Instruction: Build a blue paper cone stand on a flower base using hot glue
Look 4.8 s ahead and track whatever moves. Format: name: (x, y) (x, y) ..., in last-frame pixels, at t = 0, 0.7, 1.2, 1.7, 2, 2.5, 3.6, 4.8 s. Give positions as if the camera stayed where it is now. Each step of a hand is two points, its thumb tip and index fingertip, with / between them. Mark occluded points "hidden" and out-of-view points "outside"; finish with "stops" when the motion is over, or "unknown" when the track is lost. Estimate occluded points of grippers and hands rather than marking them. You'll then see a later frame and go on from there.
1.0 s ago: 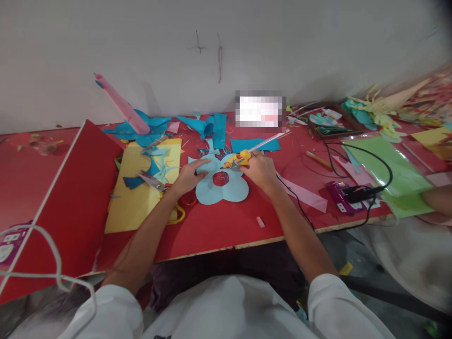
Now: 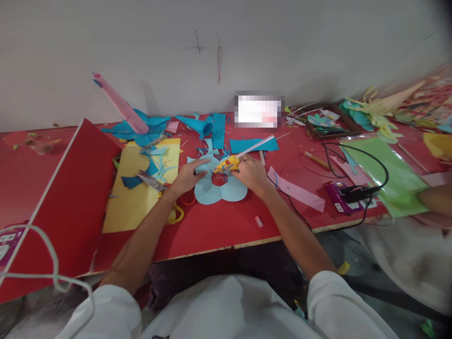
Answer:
yellow hot glue gun: (228, 164) (227, 166) (227, 166) (227, 167) (227, 169) (228, 170) (232, 171) (238, 171)
right hand: (233, 169)/(233, 160) (228, 170)/(231, 162) (233, 170)/(231, 160) (233, 171)/(231, 161) (233, 171)/(230, 164) (236, 171)/(232, 166) (239, 171)/(234, 168) (240, 175)/(240, 168)

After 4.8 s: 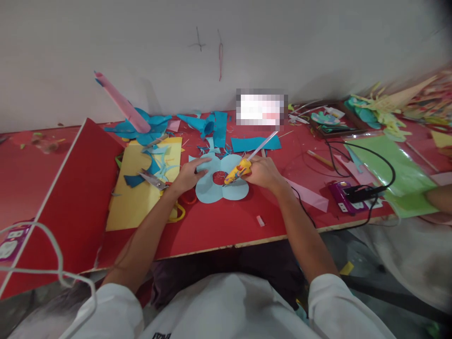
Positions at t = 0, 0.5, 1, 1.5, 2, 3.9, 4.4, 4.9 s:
yellow hot glue gun: (239, 169) (256, 154) (277, 142) (280, 149) (284, 148) stops
light blue paper flower: (221, 181) (221, 180) (221, 179) (221, 178) (218, 175) (230, 170) (228, 173) (237, 175)
blue paper cone: (198, 124) (198, 124) (198, 124) (198, 124) (198, 124) (198, 124) (193, 118) (187, 110)
left hand: (208, 170)/(212, 159) (208, 170)/(212, 159) (208, 170)/(212, 160) (207, 169)/(212, 160) (205, 165)/(206, 153) (189, 116)/(185, 110) unknown
right hand: (242, 173)/(242, 167) (251, 162)/(254, 157) (278, 143)/(282, 153) (287, 144)/(290, 150) (242, 156)/(241, 156) (242, 154)/(250, 160) (238, 156)/(245, 161) (247, 156)/(254, 159)

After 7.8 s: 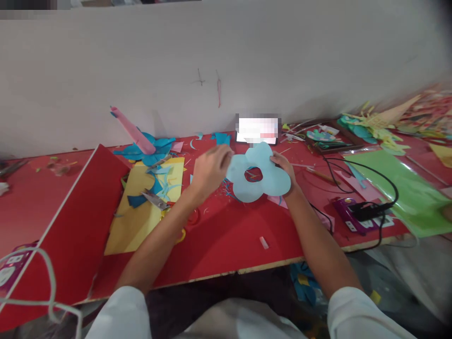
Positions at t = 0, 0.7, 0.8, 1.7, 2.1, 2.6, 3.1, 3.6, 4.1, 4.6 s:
blue paper cone: hidden (220, 161) (218, 162) (217, 171) (224, 173) (225, 174) (221, 163) (217, 150) (221, 159) (223, 161)
left hand: (230, 154)/(233, 158) (218, 155)/(216, 164) (223, 161)/(219, 159) (211, 155)/(205, 157) (232, 168)/(216, 154) (231, 163)/(213, 150) unknown
right hand: (268, 158)/(269, 161) (271, 156)/(268, 159) (271, 156)/(268, 159) (275, 155)/(273, 158) (276, 155)/(273, 158) (272, 156)/(272, 159) (274, 156)/(273, 158) (278, 154)/(276, 155) stops

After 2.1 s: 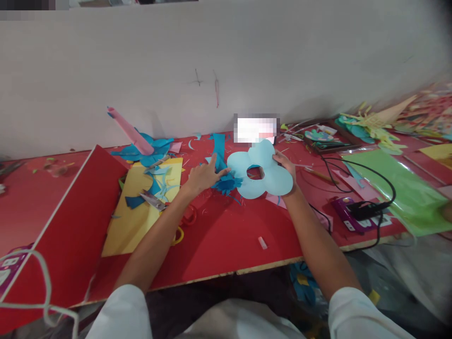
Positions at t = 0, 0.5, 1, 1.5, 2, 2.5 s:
blue paper cone: (222, 173) (223, 174) (219, 164) (215, 151) (219, 160) (221, 161)

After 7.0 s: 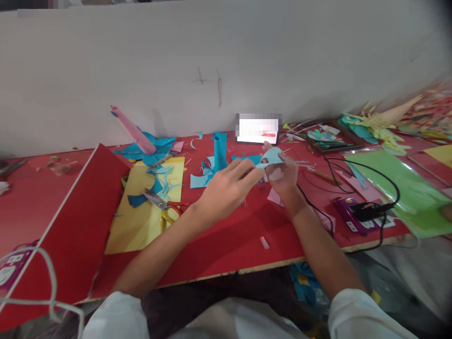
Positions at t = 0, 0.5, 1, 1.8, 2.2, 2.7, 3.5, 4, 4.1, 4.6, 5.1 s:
light blue paper flower: (266, 161) (243, 157) (221, 139) (220, 169) (222, 176) (223, 179) (222, 179) (221, 178) (221, 178) (220, 181) (223, 189)
blue paper cone: (220, 155) (220, 155) (220, 155) (220, 155) (220, 155) (220, 155) (218, 160) (217, 157) (215, 156) (215, 153) (224, 167)
small beige stick tool: hidden hidden (262, 174) hidden hidden hidden hidden hidden (264, 172) (264, 170) (257, 164)
left hand: (251, 177)/(256, 181) (220, 148)/(221, 150) (188, 130)/(189, 122) (200, 170)/(200, 160) (202, 177)/(203, 169) (218, 180)/(215, 167) (221, 168)/(214, 146) (225, 155)/(221, 144) (224, 154)/(220, 143) (225, 153)/(222, 141) (235, 170)/(230, 165)
right hand: (279, 151)/(274, 148) (267, 157)/(270, 155) (254, 137)/(250, 125) (242, 163)/(234, 151) (243, 171)/(233, 162) (234, 178)/(230, 167) (249, 167)/(245, 165) (263, 172)/(261, 164) (262, 172)/(258, 163) (260, 164)/(256, 153) (257, 166)/(255, 148)

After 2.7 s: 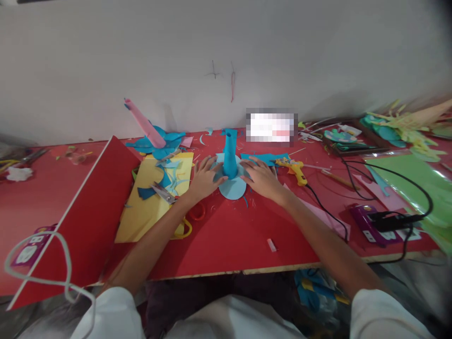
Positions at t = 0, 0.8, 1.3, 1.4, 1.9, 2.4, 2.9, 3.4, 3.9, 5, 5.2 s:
light blue paper flower: (231, 177) (231, 176) (230, 176) (229, 176) (229, 179) (231, 187) stops
blue paper cone: (230, 157) (229, 158) (227, 154) (226, 153) (225, 150) (233, 166) (230, 167) (230, 167) (231, 168) stops
small beige stick tool: hidden hidden hidden (274, 171) (275, 170) (267, 163) (258, 167) (245, 178) (247, 175) stops
left hand: (226, 177)/(223, 164) (230, 165)/(223, 142) (235, 152)/(232, 140) (234, 151)/(231, 139) (236, 150)/(233, 137) (244, 168)/(240, 163) (241, 162)/(236, 163) (240, 162)/(235, 164) (239, 174)/(238, 167) (242, 171)/(234, 161) (242, 171)/(234, 160)
right hand: (242, 176)/(238, 164) (258, 165)/(254, 163) (274, 172)/(271, 164) (272, 172)/(269, 162) (272, 163)/(267, 151) (268, 165)/(267, 146) (250, 173)/(250, 175) (240, 184)/(237, 186) (244, 182)/(242, 183) stops

